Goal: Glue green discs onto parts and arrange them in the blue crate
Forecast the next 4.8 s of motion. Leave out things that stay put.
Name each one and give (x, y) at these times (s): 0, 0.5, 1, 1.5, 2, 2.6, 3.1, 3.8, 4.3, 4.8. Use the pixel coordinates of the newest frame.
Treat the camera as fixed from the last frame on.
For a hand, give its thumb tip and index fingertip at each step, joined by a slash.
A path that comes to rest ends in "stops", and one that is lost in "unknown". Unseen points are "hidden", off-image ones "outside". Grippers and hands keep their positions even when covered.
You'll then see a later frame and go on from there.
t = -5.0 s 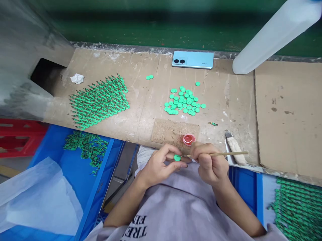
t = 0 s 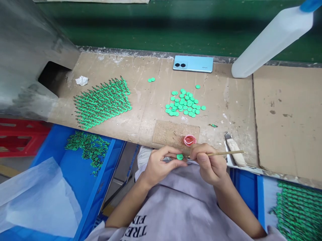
thin wooden brush: (214, 154) (201, 165) (255, 128) (220, 143) (226, 156) (216, 163) (219, 165) (218, 167) (214, 164) (214, 162)
green disc: (180, 157) (182, 161) (180, 153) (178, 152) (184, 155) (186, 158) (190, 167) (192, 174) (190, 172) (190, 171)
small green and black figurine: hidden hidden hidden (211, 136) (198, 144) (191, 157) (190, 163) hidden hidden (191, 166)
left hand: (190, 164)/(181, 156) (182, 162)/(187, 160) (182, 152)/(182, 151) (182, 155)/(181, 148) (190, 161)/(186, 150) (193, 164)/(191, 156) (194, 171)/(190, 168) (193, 176)/(195, 176) (192, 171)/(189, 172) (192, 171)/(188, 171)
right hand: (198, 155)/(190, 161) (183, 167)/(186, 171) (264, 120)/(244, 128) (207, 139)/(211, 131) (202, 147)/(202, 145) (192, 154)/(191, 159) (192, 160)/(196, 168) (193, 167)/(200, 174) (190, 166)/(192, 166) (193, 162)/(194, 161)

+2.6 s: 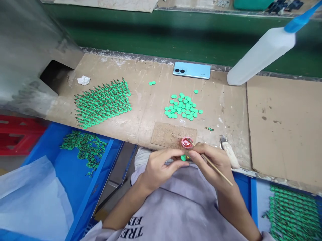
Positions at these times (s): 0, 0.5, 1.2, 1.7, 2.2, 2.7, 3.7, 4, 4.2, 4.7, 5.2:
thin wooden brush: (211, 163) (214, 165) (214, 167) (210, 165) (210, 162) (209, 162) (206, 164) (206, 162) (205, 161) (205, 160) (207, 158)
green disc: (184, 158) (187, 167) (189, 174) (187, 172) (187, 171) (186, 171) (186, 170) (185, 170) (183, 169) (184, 168) (187, 166)
small green and black figurine: (188, 157) (187, 163) hidden hidden (188, 165) (187, 166) (187, 165) (186, 165) (185, 163) (186, 163) (187, 162)
left hand: (190, 164)/(188, 157) (191, 171)/(187, 168) (190, 176)/(191, 176) (189, 170)/(186, 172) (189, 171)/(185, 171) (186, 170)/(180, 172) (187, 170)/(176, 172) (186, 170)/(175, 171) (183, 166)/(170, 171) (187, 169)/(177, 169) (187, 168)/(177, 166)
right hand: (189, 155)/(189, 160) (189, 160)/(193, 168) (190, 167)/(196, 174) (187, 166)/(190, 166) (190, 162)/(191, 161) (188, 162)/(191, 161) (187, 160)/(188, 160) (186, 159)/(188, 159) (187, 158)/(188, 158) (186, 157)/(187, 159) (186, 156)/(188, 156)

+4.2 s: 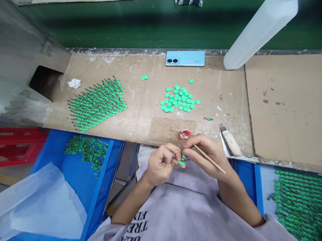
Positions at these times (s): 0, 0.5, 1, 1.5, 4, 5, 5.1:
thin wooden brush: (204, 153) (203, 152) (205, 150) (203, 153) hidden (231, 130) (236, 132)
green disc: (182, 163) (183, 162) (186, 160) (183, 162) hidden (122, 94) (122, 94)
small green and black figurine: (183, 157) (184, 157) (186, 156) (184, 157) hidden (120, 90) (120, 90)
small green and black figurine: (209, 118) (209, 118) (209, 118) (209, 118) (209, 118) (214, 121) (215, 122)
left hand: (182, 160)/(169, 166) (186, 162)/(175, 164) (187, 162)/(175, 161) (183, 159)/(169, 165) (119, 96)/(125, 94) (163, 110)/(168, 109) (162, 110)/(167, 108)

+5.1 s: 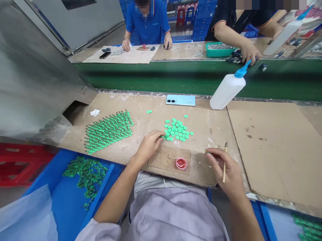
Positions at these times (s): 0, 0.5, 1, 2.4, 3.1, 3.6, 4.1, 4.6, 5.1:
thin wooden brush: (225, 164) (259, 162) (210, 153) (194, 158) (196, 160) (205, 167) (194, 170) (192, 171) (193, 181)
green disc: (164, 136) (164, 137) (162, 153) (167, 170) (170, 171) (171, 173) (173, 174) stops
left hand: (162, 138)/(167, 137) (164, 139)/(164, 137) (164, 155)/(163, 151) (169, 171)/(173, 166) (175, 175)/(173, 169) (175, 178)/(173, 172) (175, 178)/(176, 173) stops
right hand: (208, 155)/(206, 152) (247, 149)/(241, 153) (222, 142)/(207, 153) (184, 157)/(184, 168) (187, 161)/(184, 168) (189, 168)/(186, 170) (179, 171)/(177, 175) (177, 171)/(175, 176) (182, 181)/(173, 180)

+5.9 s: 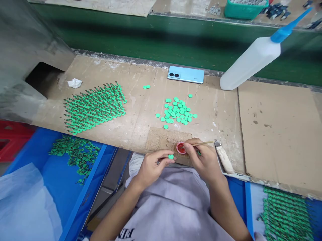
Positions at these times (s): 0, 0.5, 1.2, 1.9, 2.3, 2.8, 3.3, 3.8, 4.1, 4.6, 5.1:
thin wooden brush: (198, 144) (196, 143) (198, 155) (195, 155) (195, 155) (205, 167) (235, 141) (216, 154) (210, 162) (212, 163) (207, 164)
green disc: (171, 157) (171, 156) (171, 157) (171, 156) (171, 157) (171, 159) (171, 157) (175, 160) (179, 162) (175, 159) (176, 161)
small green and black figurine: (199, 153) (198, 153) (196, 161) (194, 161) (195, 161) (197, 158) (200, 154) (203, 150) (192, 158) (189, 156) (183, 160)
left hand: (172, 159)/(174, 154) (172, 159)/(175, 154) (173, 159)/(175, 155) (173, 159)/(175, 155) (173, 160)/(176, 156) (172, 160)/(174, 156) (171, 157)/(174, 154) (179, 163)/(179, 155) (183, 165)/(183, 156) (180, 165)/(180, 155) (179, 167)/(180, 158)
right hand: (185, 144)/(184, 153) (184, 144)/(182, 151) (183, 157)/(178, 160) (181, 156)/(177, 161) (181, 157)/(177, 161) (189, 166)/(182, 167) (224, 140)/(227, 137) (201, 151)/(205, 149) (194, 155)/(197, 156) (192, 159)/(196, 157) (189, 163)/(193, 161)

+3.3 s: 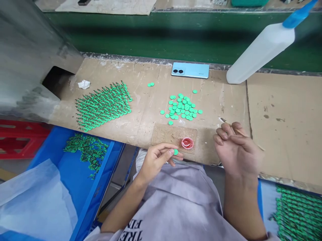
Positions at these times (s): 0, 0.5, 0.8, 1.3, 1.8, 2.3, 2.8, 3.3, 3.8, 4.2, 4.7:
thin wooden brush: (242, 135) (222, 148) (216, 155) (217, 156) (212, 158) (209, 157) (208, 161) (213, 164) (215, 161) (213, 162) (208, 160)
green disc: (176, 152) (180, 155) (184, 156) (180, 153) (181, 155) (182, 158) (184, 165) (187, 173) (187, 175) (187, 175) (185, 173)
small green and black figurine: (206, 148) (209, 144) (197, 151) (193, 150) (188, 154) (188, 156) (188, 162) (189, 167) (189, 168) (189, 168) (186, 167)
left hand: (176, 151)/(179, 149) (183, 156)/(184, 149) (188, 159)/(188, 151) (185, 159)/(185, 149) (184, 161)/(185, 152) (186, 163)/(187, 156) (190, 169)/(185, 166) (191, 175)/(185, 175) (190, 174)/(183, 178) (189, 173)/(184, 179) (190, 174)/(178, 179)
right hand: (230, 133)/(234, 131) (206, 145)/(210, 143) (199, 149)/(202, 150) (196, 153)/(201, 151) (194, 157)/(198, 155) (192, 159)/(194, 156) (192, 162)/(195, 163) (196, 167)/(199, 168) (194, 166)/(202, 163) (193, 168)/(201, 165) (189, 164)/(197, 163)

